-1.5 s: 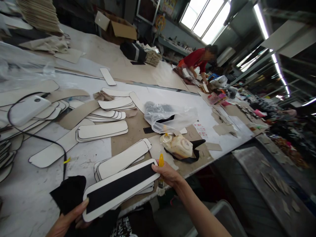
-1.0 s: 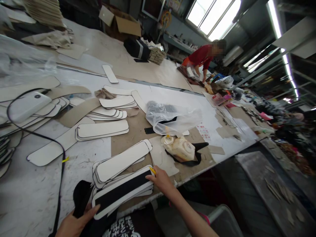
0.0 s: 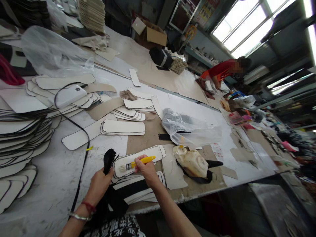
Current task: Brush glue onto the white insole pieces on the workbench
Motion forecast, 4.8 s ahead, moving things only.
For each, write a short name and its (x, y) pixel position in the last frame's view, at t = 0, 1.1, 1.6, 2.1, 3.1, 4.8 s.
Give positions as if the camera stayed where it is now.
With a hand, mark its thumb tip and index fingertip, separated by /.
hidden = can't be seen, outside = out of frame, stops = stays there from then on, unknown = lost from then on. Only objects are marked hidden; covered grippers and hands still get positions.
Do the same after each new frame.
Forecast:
yellow-handled glue brush: (140, 162) (154, 157) (168, 155) (154, 167) (140, 168) (116, 179)
bunch of black fabric strips: (108, 184) (109, 180) (110, 178) (110, 176) (106, 186) (76, 198)
right hand: (136, 158)/(137, 161) (150, 155)/(150, 157) (164, 152)/(163, 154) (153, 163)/(151, 165) (137, 163)/(138, 166) (116, 182)/(117, 189)

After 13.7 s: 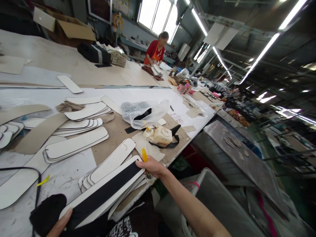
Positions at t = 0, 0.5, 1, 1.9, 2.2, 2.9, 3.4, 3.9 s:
yellow-handled glue brush: (145, 157) (137, 146) (136, 143) (98, 198) (97, 196) (114, 167) (104, 184) (97, 192)
bunch of black fabric strips: hidden (73, 228) (75, 223) (81, 221) (83, 220) (81, 220) (82, 218) (83, 216)
white insole piece: (103, 192) (112, 175) (111, 173) (106, 171) (105, 170) (103, 176) (104, 174) (106, 172)
single black fabric strip: (103, 194) (112, 175) (111, 174) (106, 171) (105, 170) (109, 165) (106, 170) (107, 171)
right hand: (135, 163)/(139, 166) (132, 150)/(134, 153) (133, 145)/(134, 149) (95, 205)/(98, 197) (94, 200)/(97, 196) (109, 173)/(109, 175) (104, 183)/(103, 185) (97, 194)/(97, 193)

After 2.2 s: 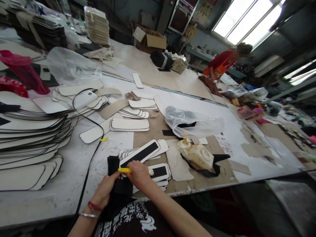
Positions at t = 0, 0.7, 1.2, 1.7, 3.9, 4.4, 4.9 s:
yellow-handled glue brush: (128, 170) (148, 156) (137, 165) (129, 167) (177, 155) (176, 157) (176, 162)
bunch of black fabric strips: (117, 180) (116, 179) (117, 179) (118, 178) hidden (108, 186) (110, 189)
white insole piece: (140, 154) (138, 158) (139, 157) (140, 156) (141, 169) (141, 169) (144, 173)
single black fabric strip: (140, 155) (145, 152) (142, 155) (141, 155) (141, 169) (141, 169) (144, 173)
right hand: (126, 172)/(128, 170) (143, 158)/(143, 160) (138, 164)/(136, 165) (129, 168)/(129, 168) (170, 158)/(170, 161) (169, 159)/(168, 164) (168, 163)/(169, 168)

